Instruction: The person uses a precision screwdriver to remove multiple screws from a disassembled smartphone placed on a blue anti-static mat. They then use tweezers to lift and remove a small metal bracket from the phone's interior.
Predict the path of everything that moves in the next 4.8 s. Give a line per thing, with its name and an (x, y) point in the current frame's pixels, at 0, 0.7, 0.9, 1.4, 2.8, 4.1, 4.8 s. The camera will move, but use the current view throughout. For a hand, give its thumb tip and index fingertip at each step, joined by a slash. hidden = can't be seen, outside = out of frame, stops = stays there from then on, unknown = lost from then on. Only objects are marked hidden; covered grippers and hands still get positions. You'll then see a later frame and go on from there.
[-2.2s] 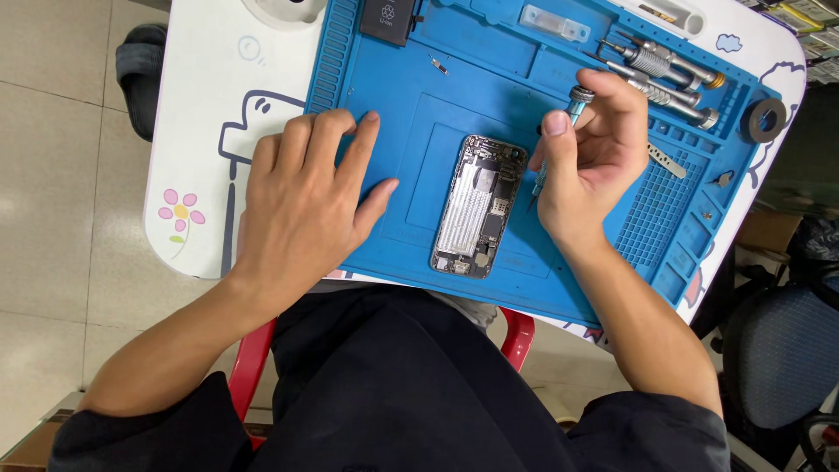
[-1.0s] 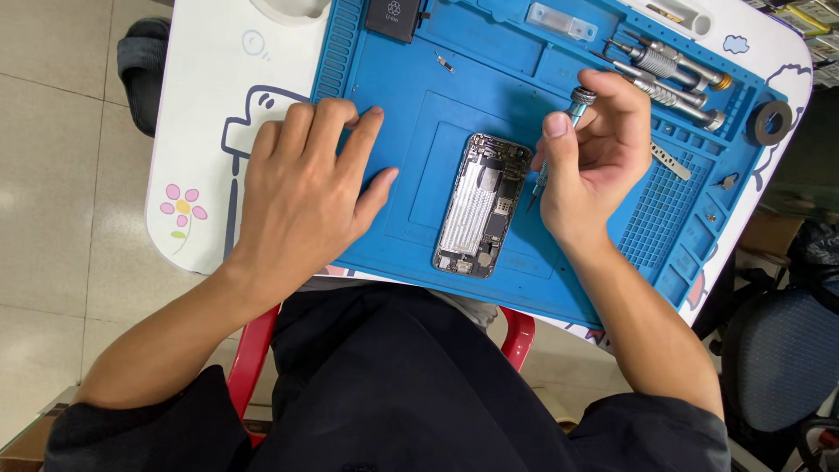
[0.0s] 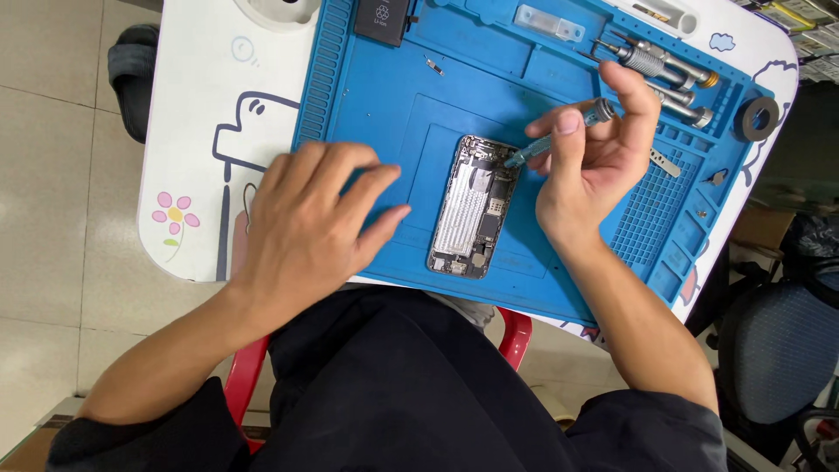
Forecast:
left hand: (408, 204)/(387, 172) (370, 111)/(362, 112) (368, 108)/(360, 112) (345, 86)/(343, 108) (343, 87)/(336, 95) (298, 81)/(319, 108) (294, 66)/(315, 82)
right hand: (573, 110)/(607, 73) (575, 113)/(594, 76) (572, 112)/(586, 78) (569, 113)/(586, 79) (565, 113)/(583, 75) stops

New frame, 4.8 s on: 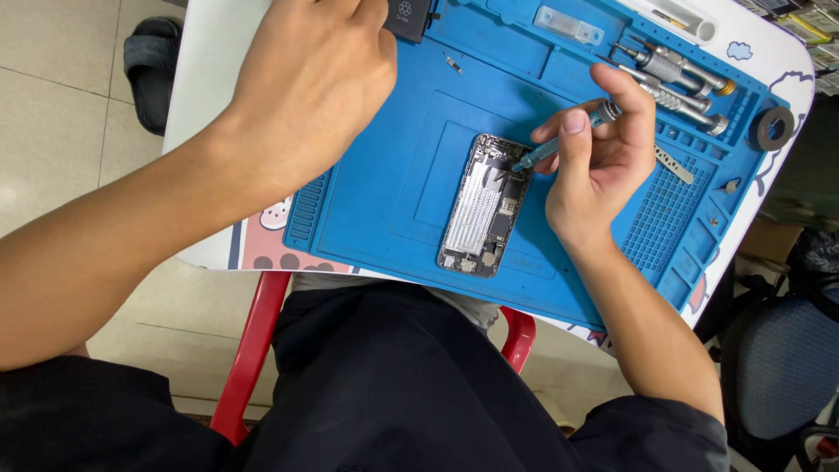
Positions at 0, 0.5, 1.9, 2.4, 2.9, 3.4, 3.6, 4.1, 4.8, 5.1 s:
blue precision screwdriver: (564, 138) (563, 140) (562, 140) (560, 139) (559, 140) (560, 140) (565, 139) (572, 151) (629, 115) (635, 119)
left hand: (311, 57)/(331, 73) (357, 102)/(341, 91) (358, 82)/(354, 80) (387, 104)/(375, 93) (365, 84)/(361, 100) (381, 102)/(373, 86) (411, 167)/(381, 151) (460, 262)/(466, 215) (459, 276)/(465, 213) (457, 277)/(464, 212)
right hand: (579, 110)/(598, 73) (578, 112)/(600, 74) (579, 112)/(603, 73) (577, 112)/(599, 73) (576, 112)/(598, 74) (580, 110)/(601, 72) (588, 113)/(611, 73) (579, 139)/(601, 97) (677, 97)/(702, 73) (696, 94)/(701, 65)

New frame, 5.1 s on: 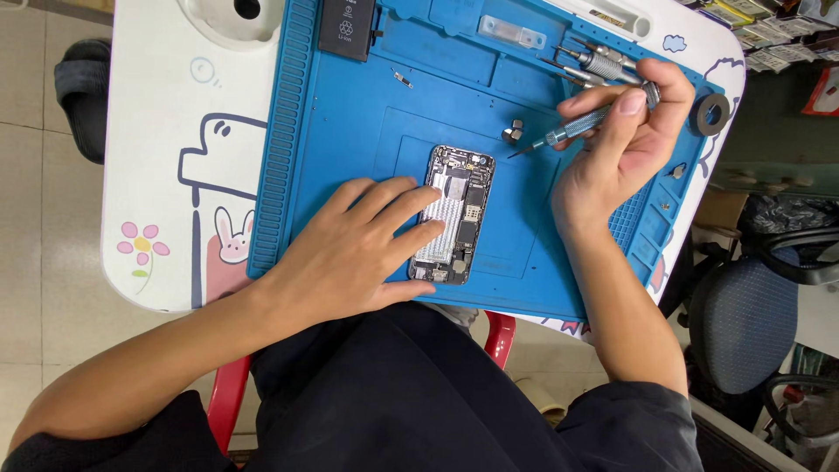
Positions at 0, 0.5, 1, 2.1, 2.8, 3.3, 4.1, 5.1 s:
blue precision screwdriver: (585, 123) (552, 138) (538, 118) (494, 137) (480, 130) (486, 145) (481, 133) (492, 132)
right hand: (637, 98)/(640, 69) (581, 126)/(612, 121) (535, 121)/(580, 84) (484, 145)/(532, 123) (478, 131)/(506, 101) (456, 144)/(507, 129) (492, 144)/(506, 106) (472, 129)/(517, 107)

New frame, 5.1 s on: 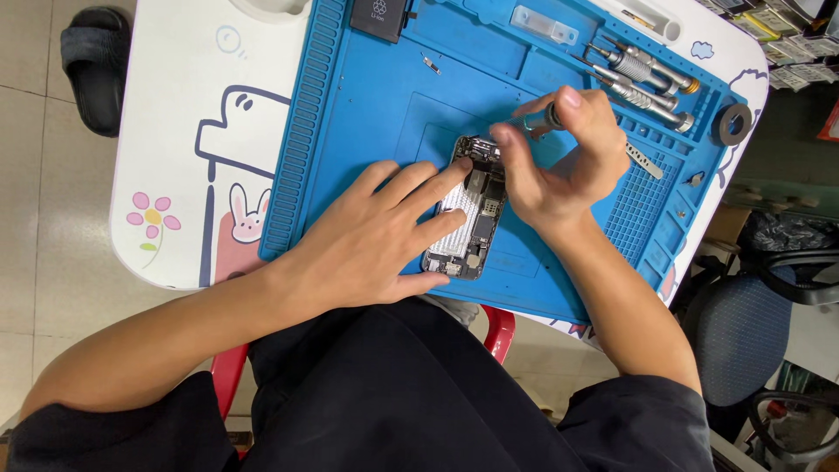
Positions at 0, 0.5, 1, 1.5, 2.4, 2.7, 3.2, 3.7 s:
blue precision screwdriver: (528, 123) (515, 118) (521, 125) (514, 120) (560, 103) (522, 129) (521, 131) (538, 116)
left hand: (448, 277)/(452, 212) (447, 278)/(454, 212) (449, 278)/(456, 211) (447, 278)/(457, 211) (445, 195)/(430, 185) (436, 176)/(426, 176) (430, 174)/(429, 182) (393, 148)/(398, 173)
right hand: (506, 119)/(560, 97) (502, 121)/(543, 96) (513, 127)/(541, 102) (531, 126)/(542, 93) (551, 107)/(630, 56) (513, 135)/(575, 91) (508, 139)/(572, 96) (532, 116)/(594, 79)

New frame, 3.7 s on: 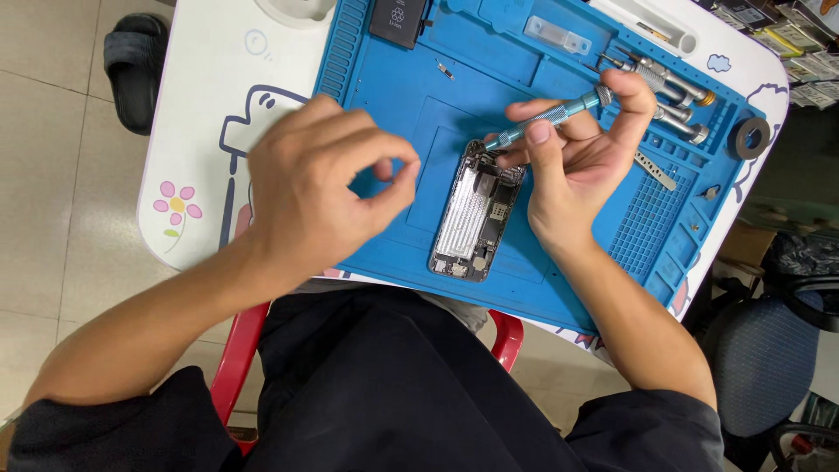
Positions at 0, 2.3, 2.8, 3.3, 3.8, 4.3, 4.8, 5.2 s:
blue precision screwdriver: (544, 121) (548, 108) (552, 107) (576, 107) (557, 125) (549, 125) (547, 125) (541, 129)
black phone battery: (396, 18) hidden hidden (512, 1) stops
right hand: (538, 121)/(599, 86) (538, 110)/(599, 69) (541, 111)/(602, 71) (567, 106)/(634, 68) (538, 131)/(596, 107) (530, 125)/(584, 98) (528, 126)/(579, 101) (517, 127)/(571, 110)

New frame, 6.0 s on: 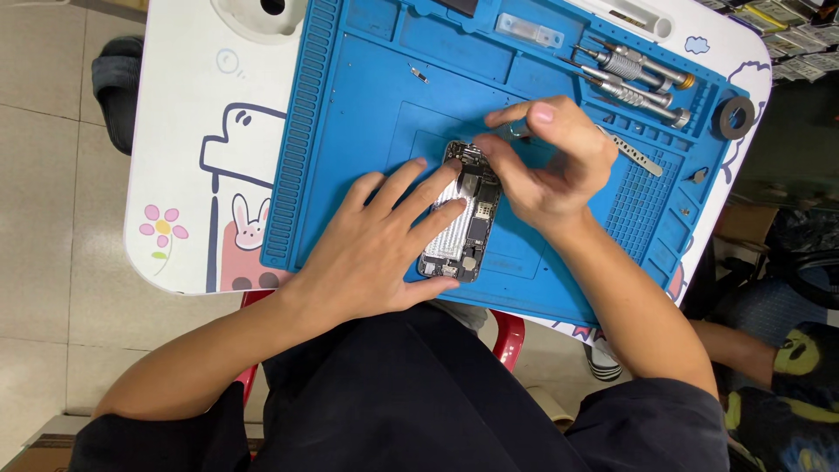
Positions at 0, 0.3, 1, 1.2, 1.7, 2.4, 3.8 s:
blue precision screwdriver: (515, 131) (509, 124) (510, 117) (513, 129) (510, 119) (513, 122) (528, 111)
left hand: (461, 281)/(460, 201) (461, 280)/(459, 200) (459, 281)/(460, 201) (459, 280)/(459, 201) (459, 281)/(459, 201) (459, 281)/(460, 200) (451, 242)/(442, 188)
right hand: (480, 138)/(531, 111) (506, 135)/(531, 106) (510, 124)/(536, 94) (491, 131)/(536, 103) (510, 125)/(539, 94) (511, 128)/(538, 98) (533, 110)/(584, 60)

